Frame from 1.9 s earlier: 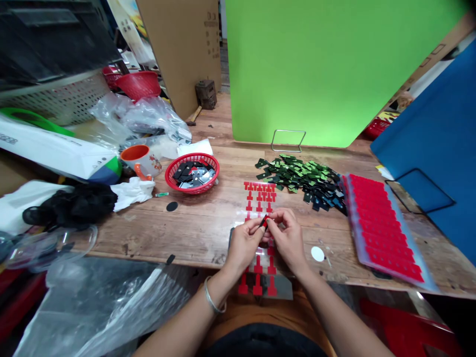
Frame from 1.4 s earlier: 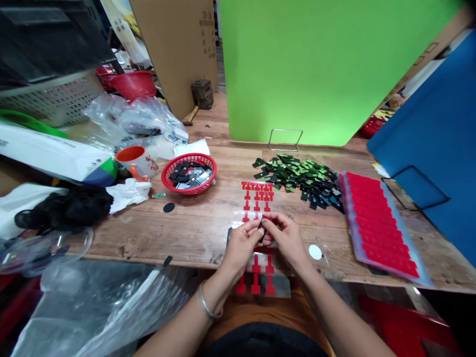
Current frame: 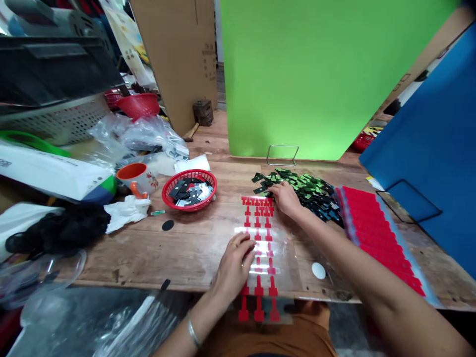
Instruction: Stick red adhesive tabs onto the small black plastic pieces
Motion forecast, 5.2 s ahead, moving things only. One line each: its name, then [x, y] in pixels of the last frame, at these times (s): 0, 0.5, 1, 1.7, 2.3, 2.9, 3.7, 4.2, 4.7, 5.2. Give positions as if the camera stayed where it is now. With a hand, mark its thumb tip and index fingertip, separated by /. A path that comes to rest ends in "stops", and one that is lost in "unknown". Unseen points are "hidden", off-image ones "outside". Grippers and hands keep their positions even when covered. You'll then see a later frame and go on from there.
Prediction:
small black plastic piece: [268, 192] [267, 195] [246, 226] [248, 203] [250, 203] [263, 238] [263, 244] [265, 242] stops
red adhesive tab: hidden hidden hidden [265, 204] [266, 206] [272, 237] [268, 242] stops
left hand: [252, 253]/[258, 245] [253, 255]/[258, 245] [250, 226]/[250, 230] [255, 203]/[255, 205] [255, 203]/[255, 204] [266, 245]/[265, 231] [268, 254]/[267, 239] [271, 252]/[269, 241] [272, 246]/[270, 240] [273, 247]/[272, 239]
right hand: [274, 195]/[267, 194] [271, 201]/[268, 200] [256, 229]/[255, 227] [266, 208]/[264, 207] [269, 207]/[268, 209] [273, 237]/[277, 236] [269, 244]/[273, 242] [269, 244]/[272, 242] [274, 241]/[274, 243] [276, 239]/[276, 241]

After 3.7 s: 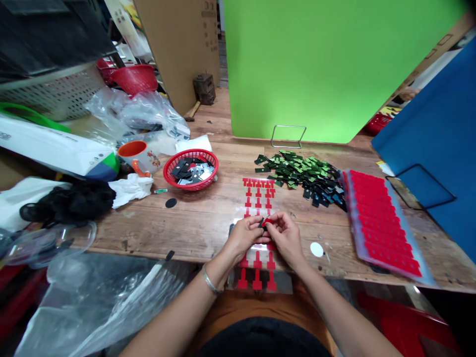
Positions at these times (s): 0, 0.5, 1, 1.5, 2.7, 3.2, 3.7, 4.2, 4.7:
clear sheet of red adhesive tabs: [258, 229] [258, 229] [258, 229] [258, 229] [258, 229] [258, 229] [259, 232] [258, 239] [261, 238]
small black plastic piece: hidden hidden hidden hidden hidden [307, 193] [305, 197] [296, 230] [271, 249]
right hand: [268, 223]/[272, 222] [268, 223]/[271, 222] [273, 220]/[273, 222] [275, 218]/[275, 221] [280, 212]/[275, 217] [308, 193]/[309, 196] [311, 198]/[307, 200] [301, 229]/[296, 225] [275, 246]/[277, 231]

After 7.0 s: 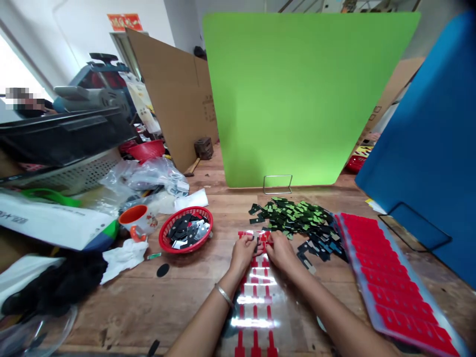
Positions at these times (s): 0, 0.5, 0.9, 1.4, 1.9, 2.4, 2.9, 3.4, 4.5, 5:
small black plastic piece: [254, 241] [255, 240] [263, 245] [272, 281] [274, 282] [274, 281] [274, 278] [275, 281] [275, 290] [243, 255]
red adhesive tab: [267, 239] [274, 238] [283, 260] [281, 282] [280, 283] [279, 282] [277, 281] [278, 283] [280, 287] [246, 252]
left hand: [261, 238]/[257, 241] [261, 238]/[258, 241] [268, 250]/[265, 244] [281, 294]/[278, 272] [283, 297]/[281, 276] [282, 298]/[282, 275] [280, 287]/[280, 274] [280, 286]/[280, 272] [284, 297]/[285, 282] [244, 258]/[243, 249]
right hand: [271, 245]/[269, 244] [278, 238]/[278, 239] [281, 260]/[288, 261] [279, 283]/[284, 280] [278, 284]/[282, 281] [278, 285]/[283, 282] [280, 287]/[280, 284] [284, 278]/[284, 279] [282, 283]/[281, 285] [284, 276]/[279, 283]

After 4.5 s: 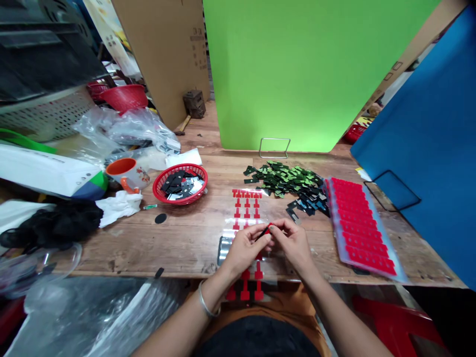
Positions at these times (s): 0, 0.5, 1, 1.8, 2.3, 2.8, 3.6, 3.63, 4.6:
small black plastic piece: [264, 232] [236, 206] hidden hidden hidden hidden hidden hidden hidden
red adhesive tab: [269, 230] [238, 204] hidden hidden hidden hidden hidden hidden hidden
small black plastic piece: [294, 217] [294, 217] [295, 218] [238, 221] [224, 194] [226, 189] stops
left hand: [272, 236]/[273, 227] [237, 208]/[236, 202] unknown
right hand: [271, 227]/[270, 229] [272, 223]/[267, 229] [299, 221]/[298, 219] [240, 209]/[240, 213] [241, 191]/[239, 193] [245, 190]/[242, 190] [239, 192]/[238, 191] [239, 192]/[238, 191] [235, 193]/[233, 191]

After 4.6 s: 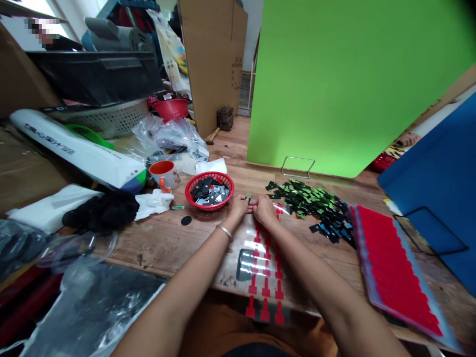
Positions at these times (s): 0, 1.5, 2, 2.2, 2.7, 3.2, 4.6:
clear sheet of red adhesive tabs: [267, 256] [276, 255] stops
small black plastic piece: [248, 199] [250, 198] [252, 204] [254, 203] [270, 231] [273, 236] [280, 240]
red adhesive tab: hidden [264, 208] [268, 206] [275, 209] [283, 230] [293, 232] [287, 238]
left hand: [251, 196]/[251, 196] [251, 201]/[251, 199] [254, 199]/[255, 200] [258, 201]/[257, 202] [274, 230]/[271, 229] [278, 235]/[274, 233] [288, 250]/[287, 234]
right hand: [258, 206]/[256, 203] [266, 212]/[264, 212] [270, 208]/[272, 208] [276, 210]/[281, 212] [285, 231]/[287, 233] [297, 232]/[300, 233] [285, 241]/[289, 239]

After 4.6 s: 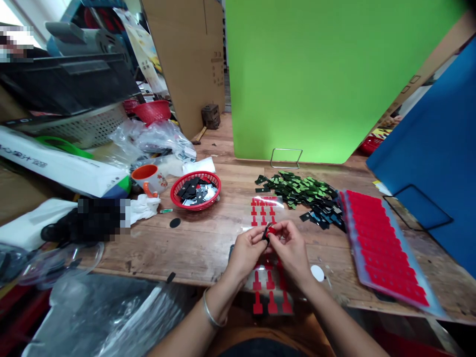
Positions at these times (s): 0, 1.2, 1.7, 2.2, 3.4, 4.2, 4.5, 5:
right hand: [270, 233]/[275, 231] [282, 231]/[281, 234] [280, 230]/[281, 232] [278, 229]/[286, 219] [289, 230]/[285, 231] [267, 206]/[262, 207] [261, 202]/[259, 202] [260, 202]/[258, 202]

